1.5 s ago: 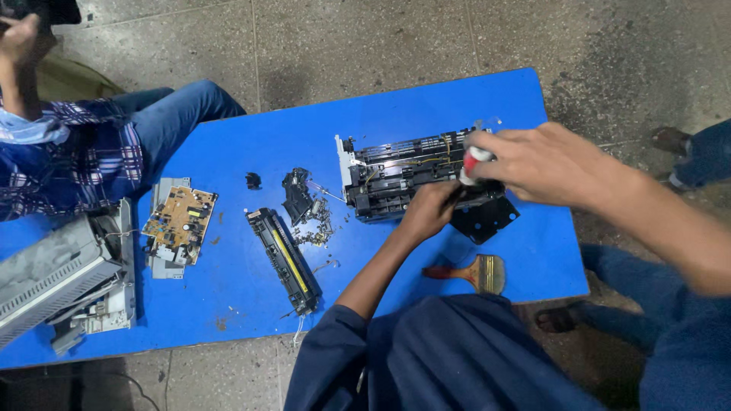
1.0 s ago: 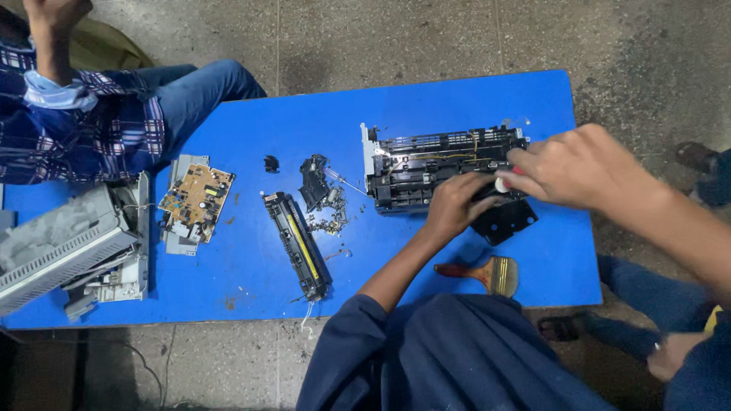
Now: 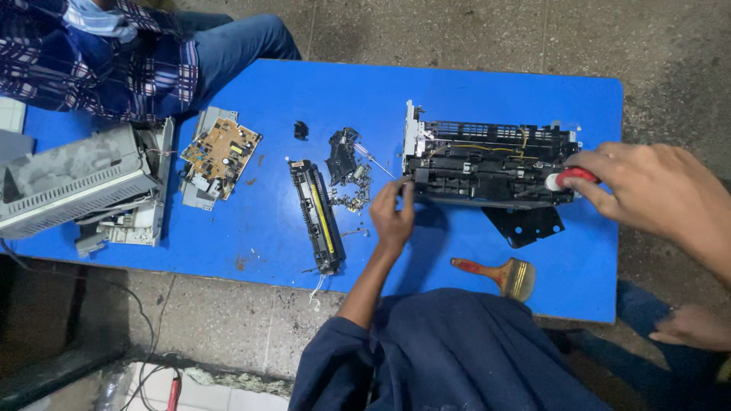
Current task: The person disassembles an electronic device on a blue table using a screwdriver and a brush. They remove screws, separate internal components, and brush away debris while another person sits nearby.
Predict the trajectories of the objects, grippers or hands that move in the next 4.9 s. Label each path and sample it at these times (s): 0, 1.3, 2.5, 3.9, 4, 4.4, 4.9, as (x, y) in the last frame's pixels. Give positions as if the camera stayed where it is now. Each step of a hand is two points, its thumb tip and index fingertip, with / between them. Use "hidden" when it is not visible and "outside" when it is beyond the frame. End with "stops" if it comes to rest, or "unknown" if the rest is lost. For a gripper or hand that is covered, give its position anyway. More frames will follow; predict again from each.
red-handled screwdriver: (557, 182) (503, 212) (446, 172) (409, 169) (412, 159) (402, 165) (408, 169)
left hand: (411, 184)/(412, 177) (405, 217)/(413, 212) (381, 191)/(386, 175) (416, 192)/(410, 175) (415, 181)/(409, 174) stops
right hand: (571, 186)/(579, 167) (548, 219)/(570, 193) (463, 185)/(477, 152) (406, 171)/(429, 152) (404, 168)/(433, 147) (401, 176)/(399, 150) (421, 180)/(404, 161)

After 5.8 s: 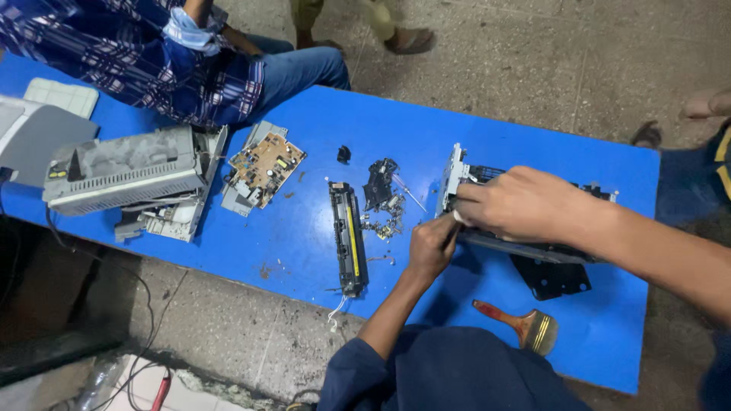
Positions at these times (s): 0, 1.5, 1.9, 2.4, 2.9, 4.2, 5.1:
red-handled screwdriver: (459, 216) (463, 216) (563, 259) (632, 320) (658, 327) (617, 324) (609, 316)
left hand: (459, 227)/(460, 215) (360, 223)/(361, 225) (360, 228)/(356, 225) (425, 241)/(422, 230) (523, 281)/(520, 263) (403, 241)/(403, 229) (402, 234)/(393, 215)
right hand: (476, 223)/(479, 211) (466, 227)/(470, 210) (581, 281)/(595, 257) (683, 340)/(713, 328) outside (679, 339)/(701, 335) (667, 328)/(687, 325)

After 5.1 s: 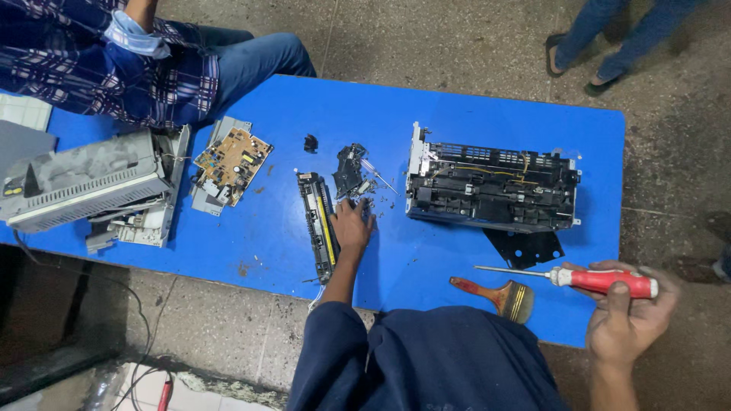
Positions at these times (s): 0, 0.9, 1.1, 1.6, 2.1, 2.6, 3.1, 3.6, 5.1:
red-handled screwdriver: (565, 277) (555, 271) (555, 273) (558, 275) (557, 274) (547, 275) (549, 276) (552, 279) (539, 281)
left hand: (373, 218)/(363, 200) (397, 233)/(387, 209) (381, 210)/(375, 192) (372, 200)/(361, 185) (365, 216)/(354, 200) (365, 225)/(358, 214) (366, 215)/(361, 205) (365, 230)/(350, 217) (418, 249)/(410, 237)
right hand: (617, 283)/(636, 278) (605, 274)/(622, 267) (603, 274)/(621, 268) (606, 277)/(625, 270) (602, 276)/(622, 268) (592, 276)/(612, 267) (595, 278)/(613, 272) (600, 280)/(620, 271) (586, 284)/(605, 274)

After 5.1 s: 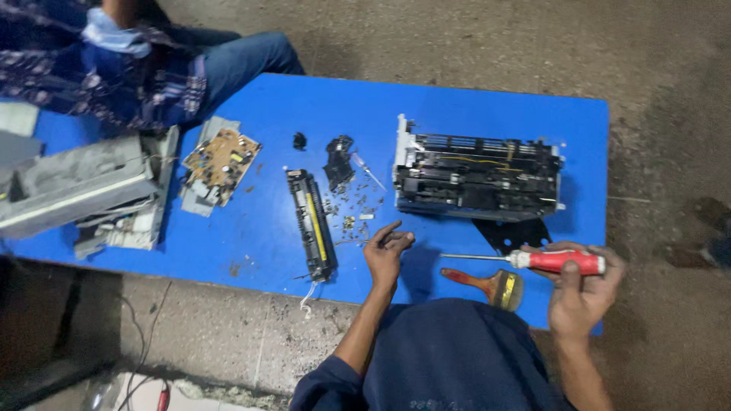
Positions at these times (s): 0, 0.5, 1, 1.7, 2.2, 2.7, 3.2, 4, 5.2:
red-handled screwdriver: (525, 260) (582, 275) (594, 270) (611, 243) (624, 185) (611, 174) (609, 173) (571, 201) (598, 192)
left hand: (408, 237)/(400, 225) (460, 243)/(465, 247) (471, 239)/(473, 244) (493, 224)/(497, 223) (494, 226)/(500, 223) (498, 228)/(500, 225) (493, 230)/(497, 227) (546, 223)/(565, 197) (575, 207)/(576, 194)
right hand: (570, 261)/(589, 250) (615, 288)/(627, 281) (620, 287)/(635, 281) (613, 264)/(665, 277) (599, 212)/(643, 191) (586, 199)/(629, 175) (587, 197)/(628, 173) (619, 214)/(598, 185) (610, 192)/(600, 178)

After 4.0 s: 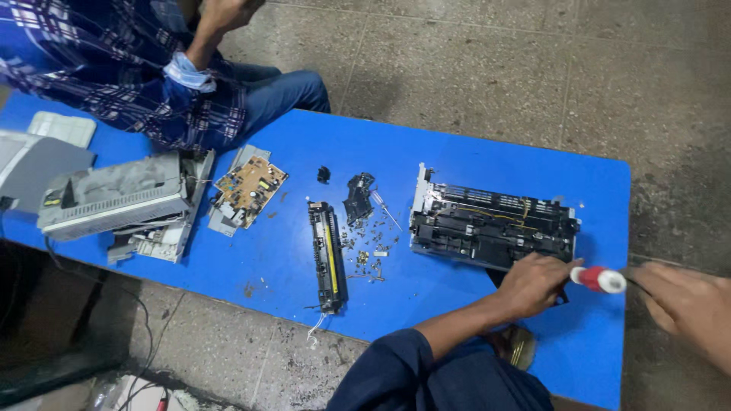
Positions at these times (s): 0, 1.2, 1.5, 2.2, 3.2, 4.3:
red-handled screwdriver: (583, 275) (614, 266) (611, 262) (602, 262) (621, 264) (500, 330)
paintbrush with red-orange handle: (508, 342) (508, 342) (508, 342) (508, 342) (508, 342) (464, 314)
left hand: (559, 289)/(581, 265) (590, 278)/(592, 264) (587, 271)/(592, 263) (578, 272)/(585, 262) (565, 307)/(580, 283) (453, 326)/(459, 303)
right hand: (635, 293)/(614, 260) (631, 263)/(621, 247) (631, 275)/(638, 257) (629, 267)/(616, 248) (623, 264)/(633, 242) (459, 309)/(449, 286)

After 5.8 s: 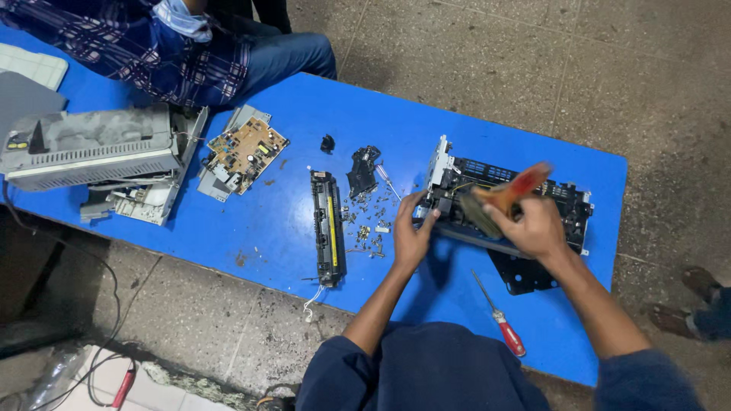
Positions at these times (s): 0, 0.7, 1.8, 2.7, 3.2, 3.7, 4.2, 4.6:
paintbrush with red-orange handle: (501, 198) (466, 175) (522, 163) (595, 171) (679, 305) (627, 307) (585, 230) (607, 235)
left hand: (436, 211)/(425, 190) (444, 213)/(426, 189) (449, 207)/(424, 175) (438, 205)/(413, 177) (542, 212)/(535, 178) (526, 190)/(514, 185) (524, 184)/(510, 181) (524, 184)/(511, 179)
right hand: (486, 209)/(490, 191) (457, 182)/(468, 173) (499, 170)/(513, 159) (561, 170)/(580, 167) (649, 291)/(659, 292) (596, 295)/(614, 292) (563, 227)/(577, 237) (562, 230)/(572, 222)

